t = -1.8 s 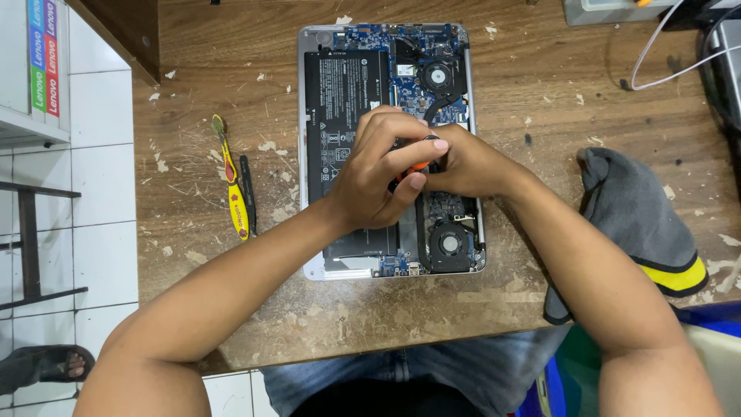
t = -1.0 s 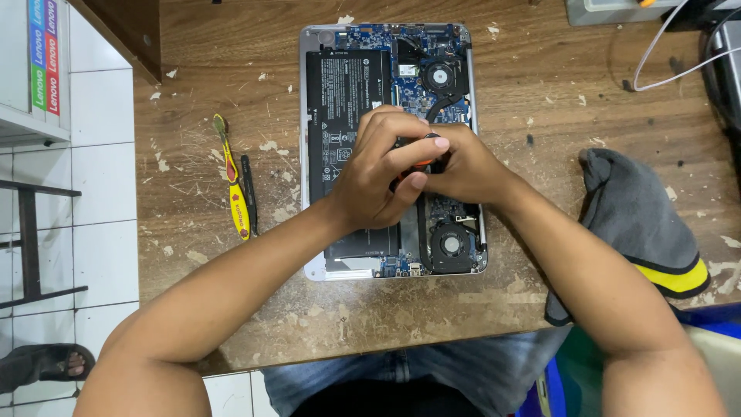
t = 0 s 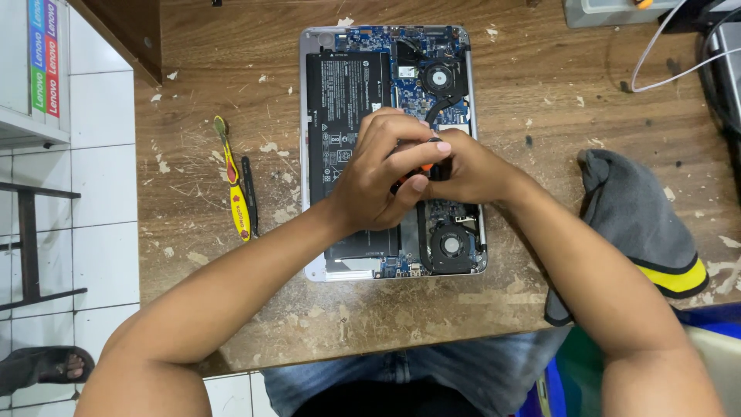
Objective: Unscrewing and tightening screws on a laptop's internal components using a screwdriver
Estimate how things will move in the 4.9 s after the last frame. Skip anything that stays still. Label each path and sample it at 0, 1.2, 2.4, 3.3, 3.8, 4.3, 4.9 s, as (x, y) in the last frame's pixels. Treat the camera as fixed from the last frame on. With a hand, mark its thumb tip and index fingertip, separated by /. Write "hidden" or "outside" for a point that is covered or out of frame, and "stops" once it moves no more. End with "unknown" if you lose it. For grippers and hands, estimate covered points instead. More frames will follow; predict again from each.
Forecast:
right hand: (409, 189)/(405, 175) (404, 183)/(403, 166) (408, 177)/(407, 160) (413, 183)/(411, 173) stops

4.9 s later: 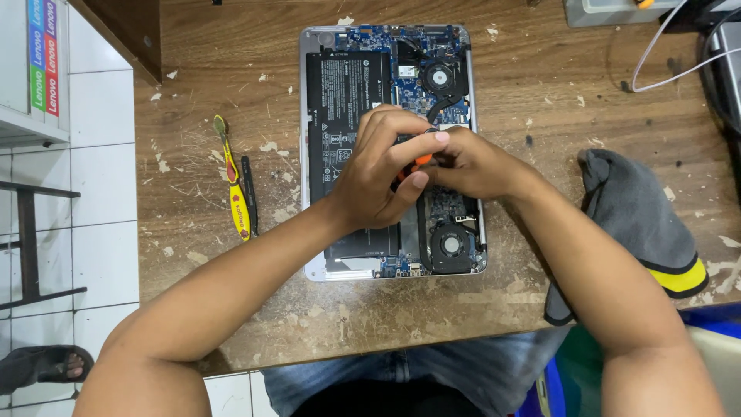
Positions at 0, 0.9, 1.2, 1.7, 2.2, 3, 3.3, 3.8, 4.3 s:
left hand: (421, 178)/(445, 136) (404, 186)/(436, 134) (397, 182)/(431, 129) (408, 171)/(436, 139) (437, 174)/(437, 144) (436, 173)/(432, 144) (416, 175)/(439, 141) (427, 172)/(437, 143) (433, 171)/(441, 148)
right hand: (417, 176)/(408, 169) (405, 179)/(406, 154) (409, 173)/(396, 166) (411, 185)/(397, 173) (415, 173)/(411, 171) (412, 178)/(409, 170) (406, 192)/(398, 180) (408, 177)/(406, 171) (402, 188)/(403, 178)

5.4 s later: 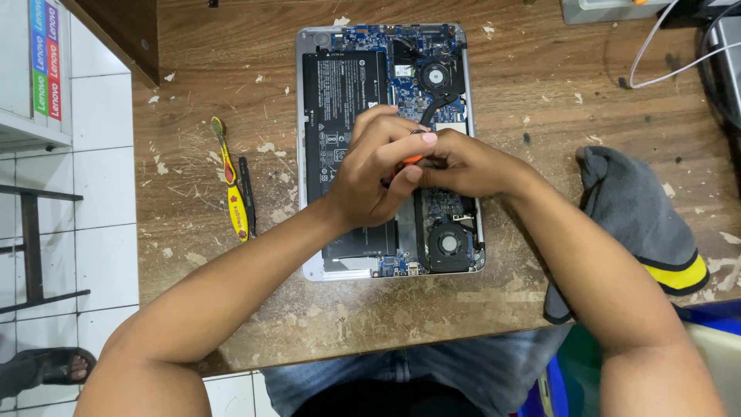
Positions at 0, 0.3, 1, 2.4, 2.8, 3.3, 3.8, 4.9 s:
left hand: (416, 171)/(434, 135) (421, 169)/(433, 143) (426, 168)/(429, 145) (424, 180)/(430, 154) (419, 174)/(437, 151) (425, 179)/(434, 146) (431, 173)/(434, 151) (408, 169)/(436, 148)
right hand: (409, 172)/(402, 179) (397, 179)/(392, 166) (407, 187)/(415, 180) (403, 179)/(402, 166) (403, 188)/(408, 179) (410, 177)/(402, 178) (402, 181)/(405, 167) (403, 187)/(399, 179)

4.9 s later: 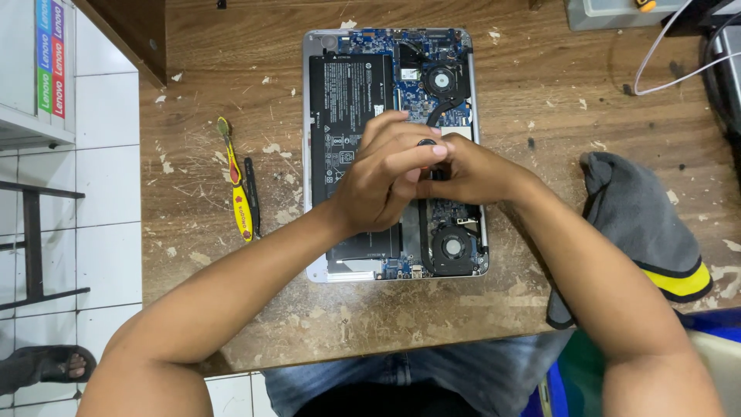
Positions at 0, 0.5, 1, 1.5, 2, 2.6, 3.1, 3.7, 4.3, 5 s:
left hand: (415, 172)/(443, 151) (420, 184)/(446, 150) (438, 175)/(443, 150) (435, 175)/(445, 156) (422, 171)/(444, 152) (429, 177)/(439, 149) (435, 177)/(443, 155) (422, 182)/(444, 148) stops
right hand: (408, 190)/(404, 181) (418, 182)/(411, 185) (403, 180)/(401, 170) (410, 186)/(412, 176) (414, 194)/(416, 185) (421, 180)/(415, 182) (411, 188)/(414, 179) (418, 180)/(406, 180) (403, 185)/(397, 168) (405, 186)/(404, 175)

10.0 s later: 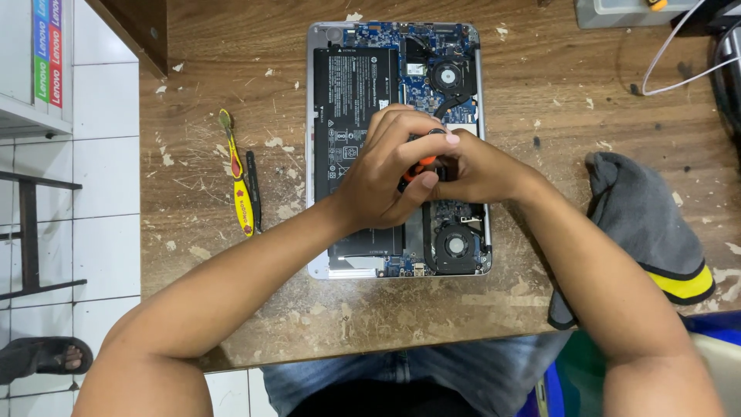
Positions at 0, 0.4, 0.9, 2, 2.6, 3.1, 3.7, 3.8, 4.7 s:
right hand: (410, 190)/(400, 171) (415, 187)/(406, 168) (421, 179)/(418, 165) (415, 182)/(413, 165) (416, 188)/(406, 169) (414, 192)/(404, 172) (425, 179)/(416, 172) (418, 186)/(411, 173) (422, 178)/(417, 167)

